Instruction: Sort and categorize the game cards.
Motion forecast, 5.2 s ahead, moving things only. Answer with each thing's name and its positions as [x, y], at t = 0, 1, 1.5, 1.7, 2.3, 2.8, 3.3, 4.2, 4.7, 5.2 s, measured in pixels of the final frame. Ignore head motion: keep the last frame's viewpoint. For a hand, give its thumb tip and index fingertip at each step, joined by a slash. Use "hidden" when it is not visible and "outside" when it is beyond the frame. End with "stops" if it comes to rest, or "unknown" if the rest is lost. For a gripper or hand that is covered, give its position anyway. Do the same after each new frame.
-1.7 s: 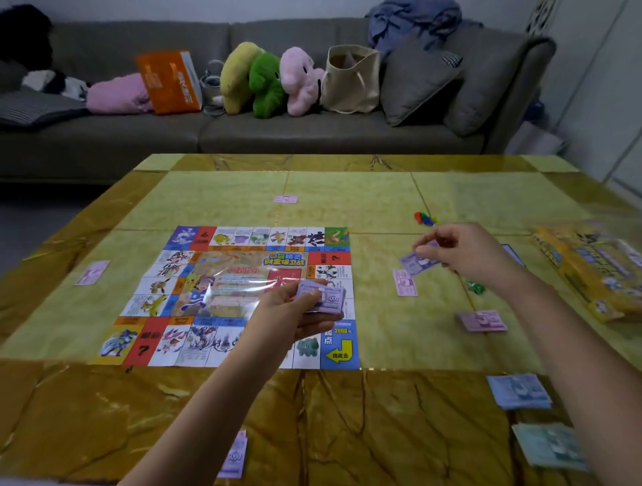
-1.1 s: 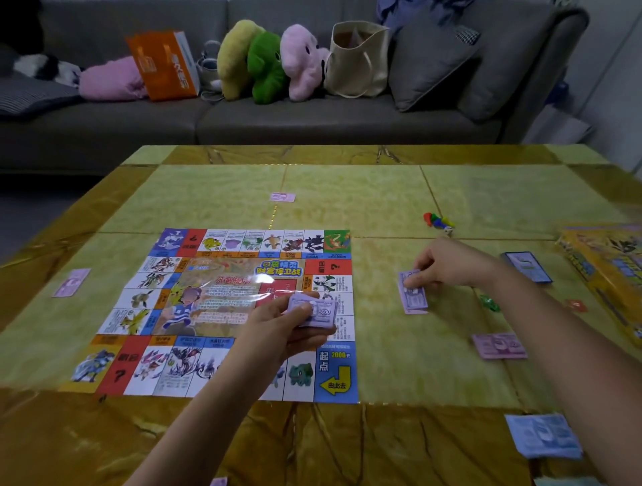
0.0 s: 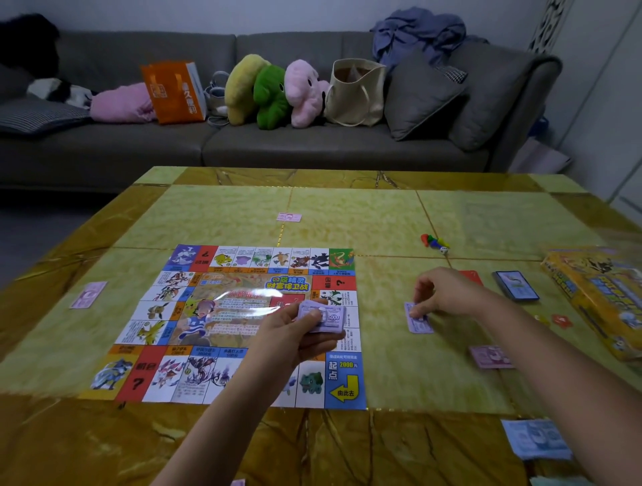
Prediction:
stack of purple play money: [322, 317] [288, 293] [264, 287] [248, 269] [215, 284] [203, 281] [194, 275] [44, 327] [9, 346] [7, 347]
purple play banknote: hidden hidden hidden hidden [286, 205] [288, 216] [286, 216] stops
left hand: [319, 313]/[327, 309] [286, 290]/[295, 289] [271, 287]/[281, 283] [247, 264]/[262, 261] [213, 278]/[233, 276] [199, 276]/[219, 274] [190, 271]/[207, 269] [39, 320]/[59, 305] [1, 338]/[23, 323] outside/[23, 320]
right hand: [410, 319]/[415, 305] [291, 284]/[292, 278] [275, 283]/[284, 283] [265, 262]/[266, 266] [293, 203]/[296, 203] [291, 215]/[300, 214] [256, 206]/[263, 212] [100, 273]/[105, 270] [75, 283]/[78, 275] [66, 282]/[68, 274]

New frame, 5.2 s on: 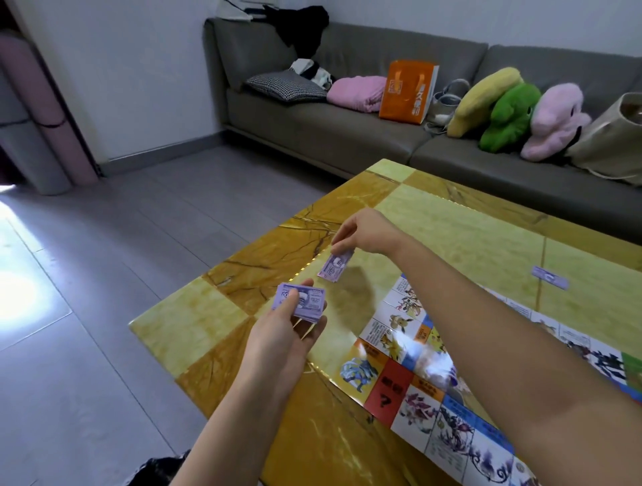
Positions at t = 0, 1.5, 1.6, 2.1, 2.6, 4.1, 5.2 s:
stack of purple play money: [300, 302] [300, 297] [301, 298] [305, 301] [421, 341] outside outside
left hand: [298, 292]/[316, 283] [296, 288]/[315, 281] [297, 290]/[316, 283] [299, 292]/[318, 284] [416, 331]/[429, 344] outside outside
right hand: [332, 254]/[333, 246] [333, 275]/[326, 264] [332, 276]/[326, 264] [326, 261]/[330, 253] [432, 322]/[424, 323] outside outside

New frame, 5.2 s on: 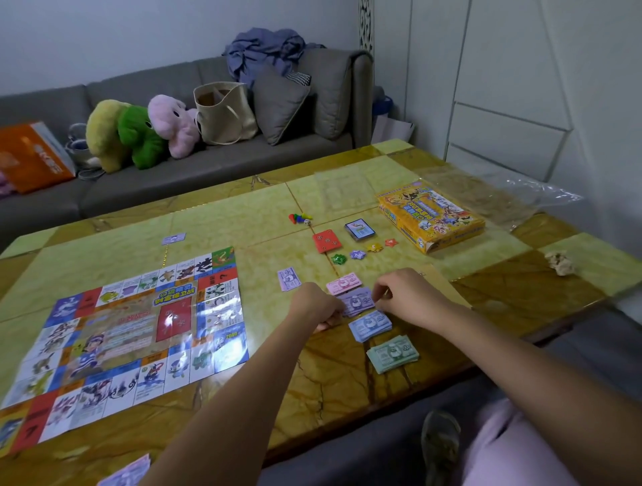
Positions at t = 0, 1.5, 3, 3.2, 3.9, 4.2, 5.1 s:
stack of blue play money: [370, 325] [370, 325] [370, 325] [370, 325] [281, 416] [263, 437] [93, 417]
left hand: [342, 308]/[335, 316] [351, 317]/[338, 299] [322, 301]/[330, 306] [312, 330]/[319, 330] [247, 427]/[249, 463] [251, 428]/[278, 441] [76, 396]/[100, 392]
right hand: [375, 301]/[373, 300] [360, 311]/[351, 292] [360, 285]/[367, 285] [368, 319]/[374, 311] [286, 464]/[287, 405] [282, 431]/[263, 424] [122, 405]/[133, 406]

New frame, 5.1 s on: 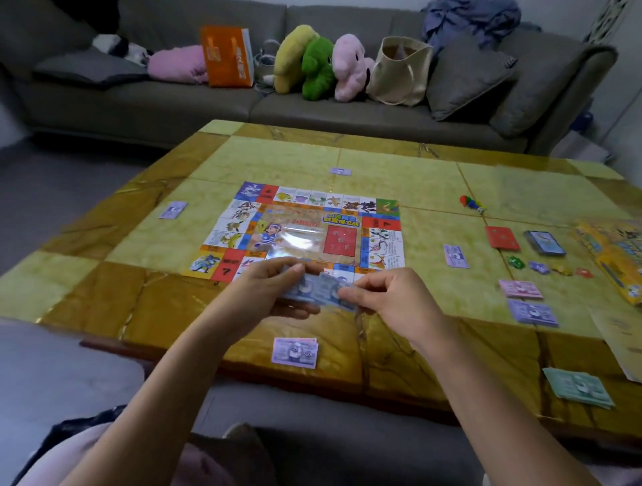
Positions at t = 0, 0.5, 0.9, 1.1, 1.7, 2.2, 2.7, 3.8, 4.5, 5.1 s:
stack of blue play money: [311, 289] [240, 296] [253, 304] [256, 304] [302, 295] [387, 268] [387, 248] [342, 212] [263, 198] [263, 210]
blue play banknote: [334, 292] [296, 350] [297, 349] [295, 347] [296, 352] stops
blue play banknote: hidden hidden hidden hidden hidden hidden [473, 240] [450, 253] stops
left hand: [304, 265]/[321, 272] [232, 279]/[250, 280] [245, 286]/[261, 289] [249, 285]/[264, 289] [295, 283]/[304, 287] [391, 274]/[393, 268] [389, 242]/[396, 246] [350, 214]/[346, 215] [265, 196]/[267, 192] [266, 207]/[269, 207]
right hand: [334, 291]/[341, 298] [287, 350]/[309, 348] [286, 362]/[286, 334] [283, 358]/[280, 344] [319, 284]/[325, 288] [398, 271]/[408, 281] [472, 232]/[465, 233] [347, 222]/[356, 224] [343, 165]/[342, 163] [343, 168]/[349, 173]

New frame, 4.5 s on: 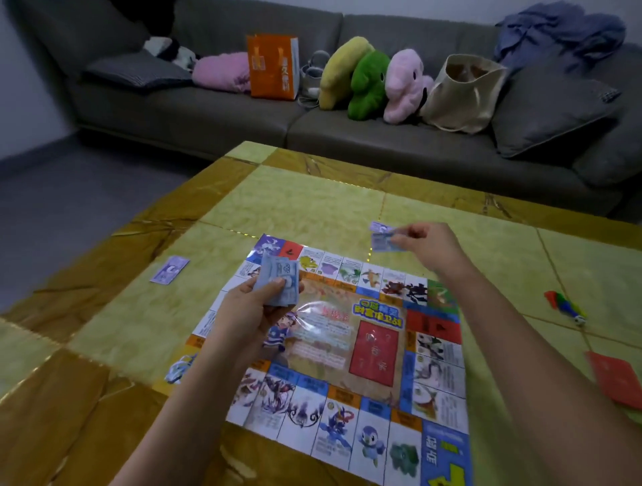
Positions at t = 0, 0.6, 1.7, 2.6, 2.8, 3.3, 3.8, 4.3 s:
stack of blue play money: [279, 280] [278, 292] [216, 282] [106, 312] [90, 318] [117, 319] [259, 356] outside
blue play banknote: [388, 241] [384, 227] stops
blue play banknote: hidden hidden [239, 279] [166, 262] [171, 269] stops
left hand: [282, 279]/[285, 271] [282, 291]/[286, 287] [226, 279]/[231, 274] [121, 310]/[115, 305] [107, 317]/[97, 310] [122, 320]/[134, 308] [251, 372]/[266, 365] outside
right hand: [392, 237]/[390, 233] [389, 224]/[395, 230] [234, 279]/[243, 281] [164, 252]/[172, 253] [167, 263]/[178, 263] [166, 255]/[190, 243] [250, 319]/[219, 306] outside

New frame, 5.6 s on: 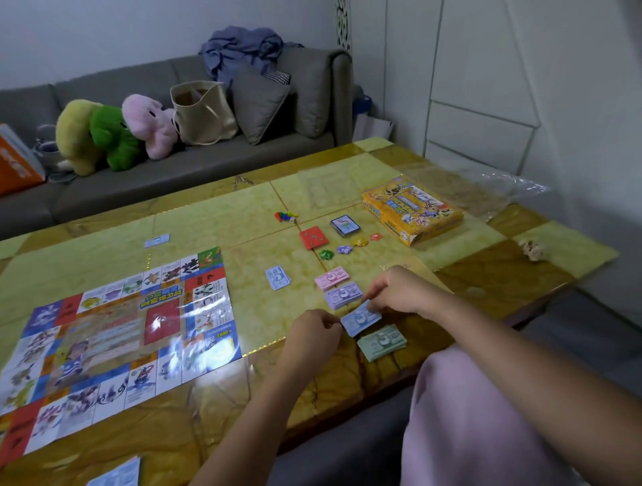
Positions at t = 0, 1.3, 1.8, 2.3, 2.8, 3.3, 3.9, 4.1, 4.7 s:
stack of green play money: [381, 343] [366, 372] [232, 371] [158, 389] [79, 428] [33, 434] [63, 419] [57, 413] outside
green play banknote: hidden hidden hidden hidden [94, 401] outside outside stops
left hand: [335, 322]/[343, 319] [322, 377]/[330, 382] [228, 372]/[248, 370] [135, 388]/[161, 387] [50, 424]/[79, 421] [6, 434]/[31, 428] [39, 415]/[57, 413] [40, 402]/[58, 404] outside
right hand: [368, 308]/[362, 301] [379, 389]/[360, 372] [233, 392]/[229, 365] [148, 389]/[151, 376] [98, 399]/[99, 397] [95, 485]/[115, 474] [72, 402]/[75, 388] [58, 413]/[55, 400] outside

